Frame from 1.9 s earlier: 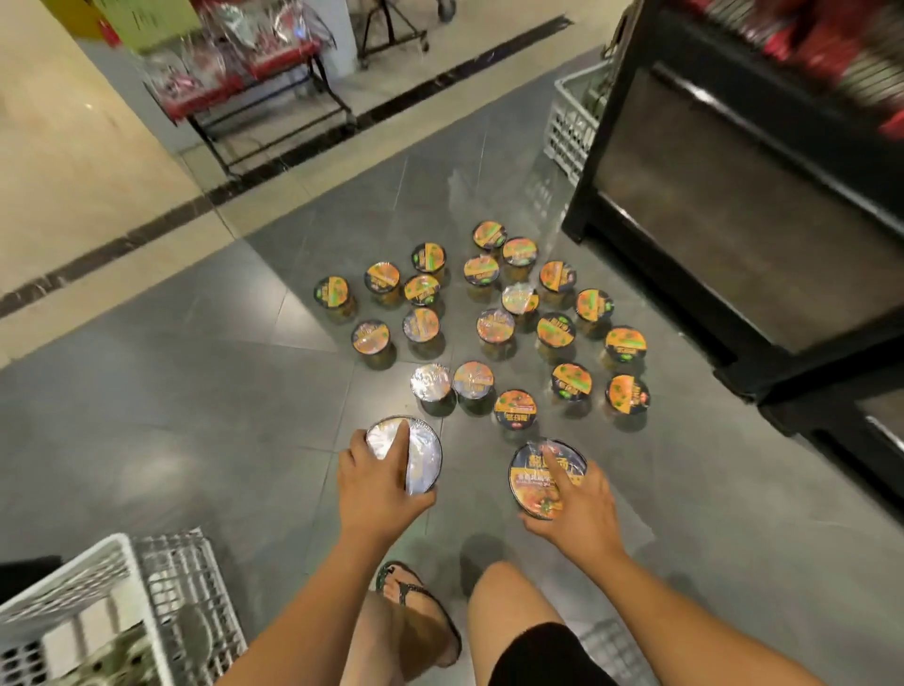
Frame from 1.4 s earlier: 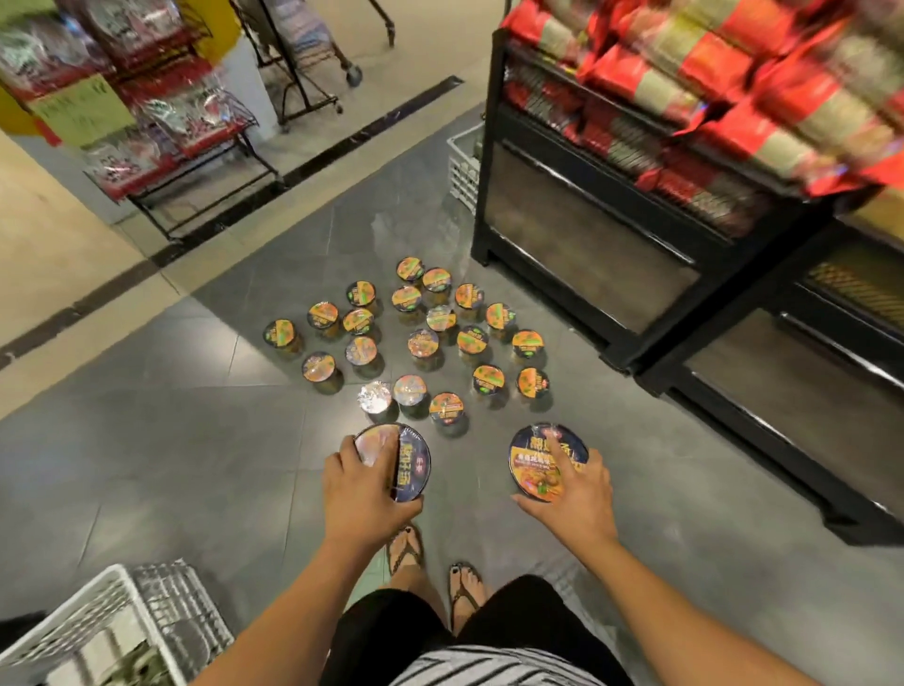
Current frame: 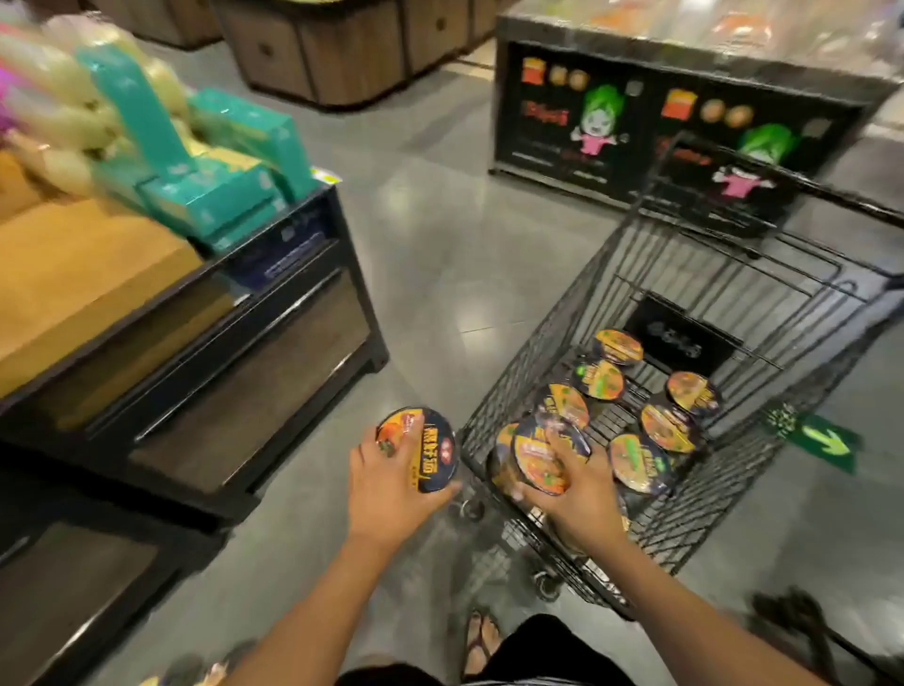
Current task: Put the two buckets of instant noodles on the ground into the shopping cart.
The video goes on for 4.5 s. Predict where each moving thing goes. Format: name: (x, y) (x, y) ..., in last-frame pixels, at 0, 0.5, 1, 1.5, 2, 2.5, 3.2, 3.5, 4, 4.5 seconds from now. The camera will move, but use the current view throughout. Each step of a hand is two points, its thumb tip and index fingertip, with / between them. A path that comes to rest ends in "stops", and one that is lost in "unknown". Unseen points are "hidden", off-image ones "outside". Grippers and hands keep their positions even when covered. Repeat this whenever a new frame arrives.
instant noodle cup: (415, 450) (596, 356) (630, 325) stops
instant noodle cup: (545, 454) (696, 419) (722, 379) (713, 376) stops
left hand: (457, 482)/(415, 419) (617, 380)/(618, 323) (644, 340)/(645, 302) (647, 337)/(641, 303) (605, 422)/(615, 378) (553, 529)/(614, 522) outside outside outside outside
right hand: (513, 486)/(542, 427) (660, 402)/(721, 394) (686, 354)/(752, 370) (677, 359)/(753, 380) (612, 458)/(679, 478) (557, 570)/(602, 643) outside outside outside outside

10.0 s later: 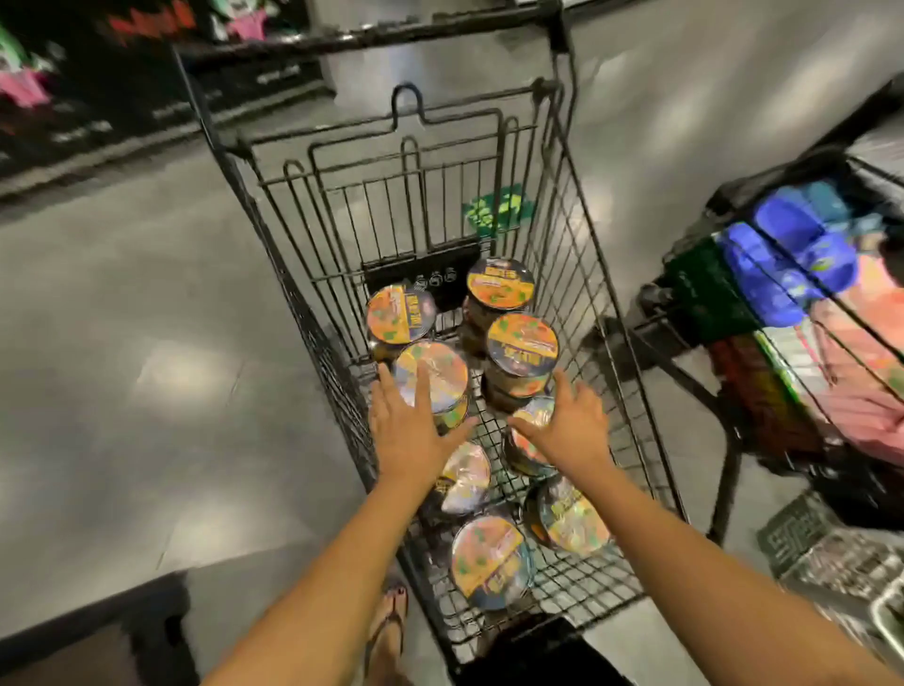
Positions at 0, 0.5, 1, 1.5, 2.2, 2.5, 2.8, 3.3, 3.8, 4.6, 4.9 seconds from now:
left hand: (474, 416)/(417, 358) (538, 672)/(508, 575) outside outside outside outside outside outside outside outside outside
right hand: (506, 415)/(560, 370) (567, 663)/(626, 638) outside outside outside outside outside outside outside outside outside

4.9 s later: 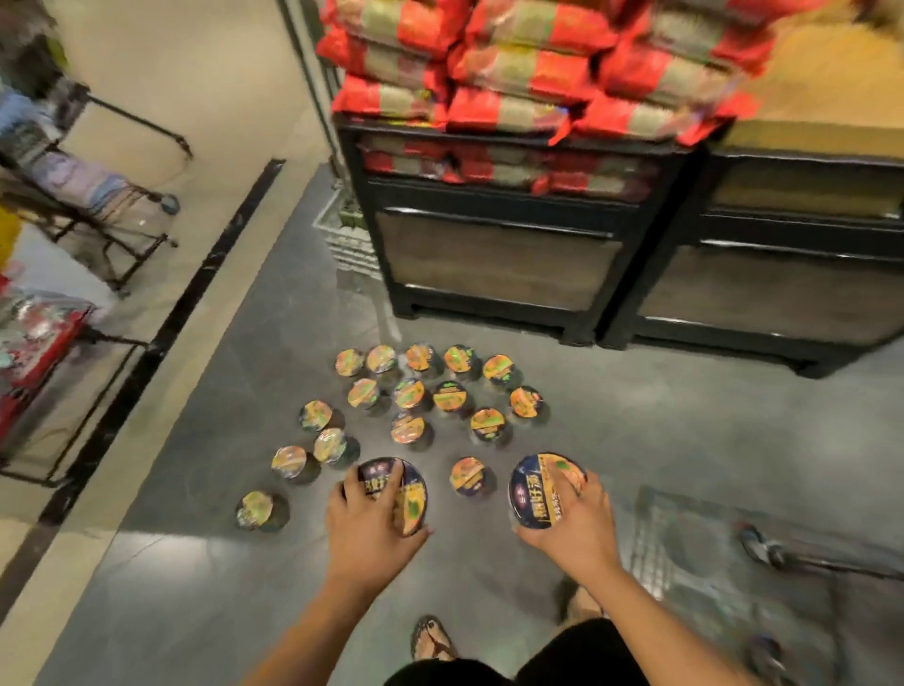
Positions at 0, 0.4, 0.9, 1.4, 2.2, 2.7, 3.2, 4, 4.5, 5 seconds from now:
instant noodle cup: (388, 495) (620, 428) (834, 376) outside outside outside outside hidden hidden hidden
instant noodle cup: (547, 491) (813, 486) outside outside outside outside outside outside hidden hidden
left hand: (433, 529)/(397, 471) (660, 470)/(621, 416) (859, 421)/(846, 369) outside outside outside outside (854, 655)/outside (540, 585)/(513, 655) (331, 610)/(267, 644)
right hand: (510, 526)/(552, 464) (768, 502)/(817, 463) (890, 472)/outside outside outside outside outside (775, 627)/(690, 644) (500, 506)/(444, 479) (363, 516)/(352, 467)

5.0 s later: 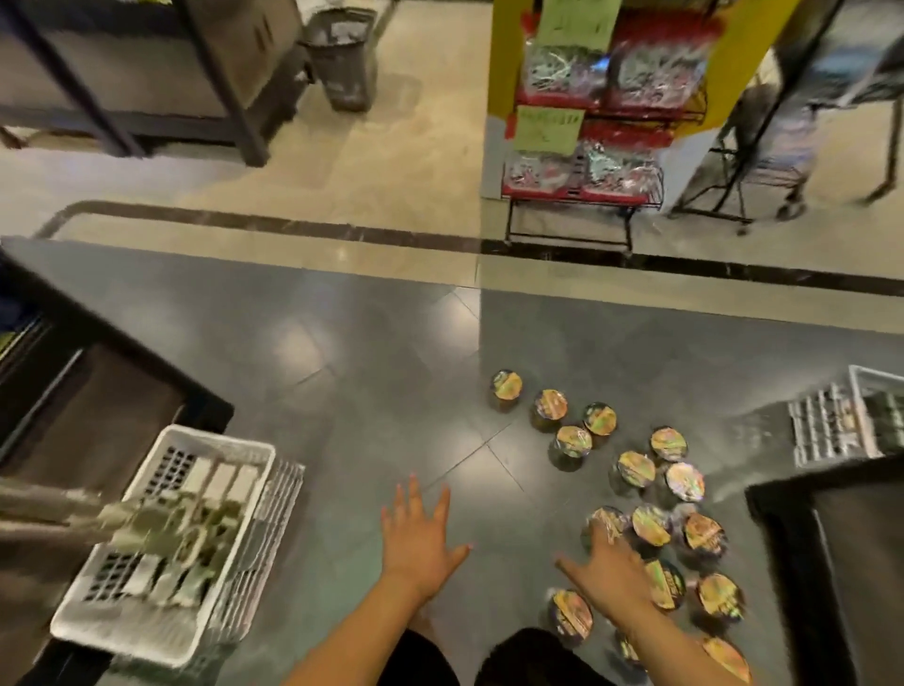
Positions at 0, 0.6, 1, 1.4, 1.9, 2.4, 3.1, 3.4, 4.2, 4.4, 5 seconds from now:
instant noodle cup: (506, 386) (506, 386) (506, 386) (506, 386) (506, 381) (506, 328) (508, 298) (490, 332) outside outside outside
instant noodle cup: (549, 406) (549, 406) (549, 406) (549, 406) (544, 405) (585, 364) (606, 352) (588, 423) outside outside hidden
left hand: (472, 539)/(443, 479) (523, 397)/(505, 361) (533, 363)/(513, 341) (515, 398)/(503, 373) (515, 393)/(510, 372) (525, 342)/(510, 318) (534, 319)/(518, 279) (509, 366)/(509, 312) outside outside unknown
right hand: (552, 552)/(594, 523) (595, 427)/(632, 422) (594, 390)/(617, 384) (542, 406)/(567, 393) (528, 410)/(553, 390) (564, 362)/(592, 353) (569, 339)/(628, 339) (542, 404)/(622, 409) outside outside unknown

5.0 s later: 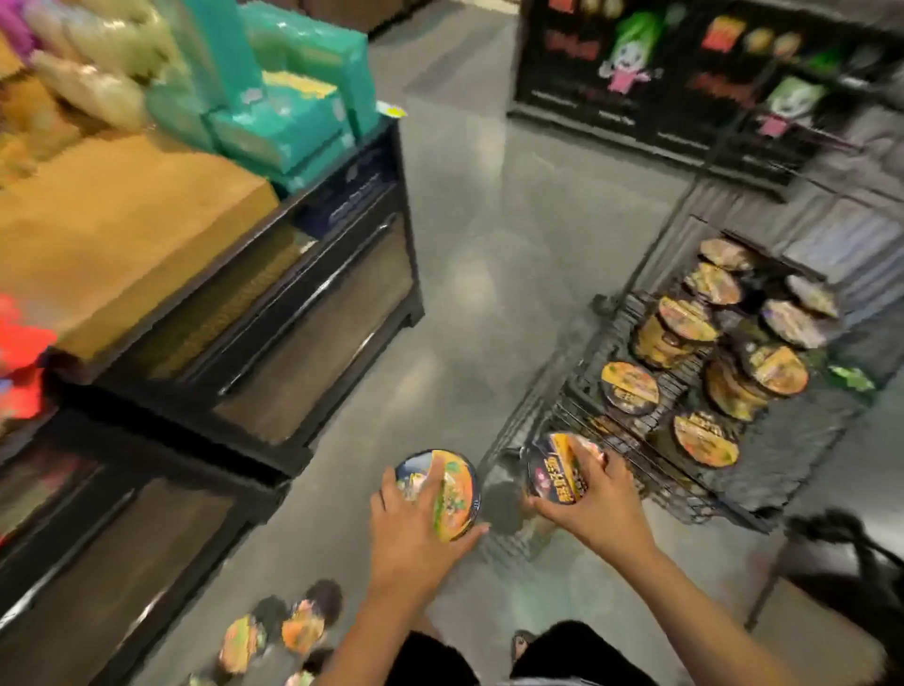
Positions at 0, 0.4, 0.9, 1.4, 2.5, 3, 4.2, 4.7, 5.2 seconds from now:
instant noodle cup: (436, 494) (488, 396) (632, 342) (659, 353) (651, 365) (651, 365) hidden hidden hidden
instant noodle cup: (565, 470) (613, 478) (748, 423) (749, 406) (736, 417) (736, 417) hidden hidden hidden
left hand: (486, 522)/(434, 458) (517, 437)/(504, 364) (659, 377)/(649, 319) (698, 377)/(667, 336) (659, 382)/(685, 366) (586, 532)/(649, 546) outside outside outside
right hand: (527, 499)/(573, 442) (565, 467)/(638, 464) (718, 403)/(777, 422) (719, 392)/(764, 397) (680, 441)/(742, 487) (539, 576)/(550, 676) outside outside outside

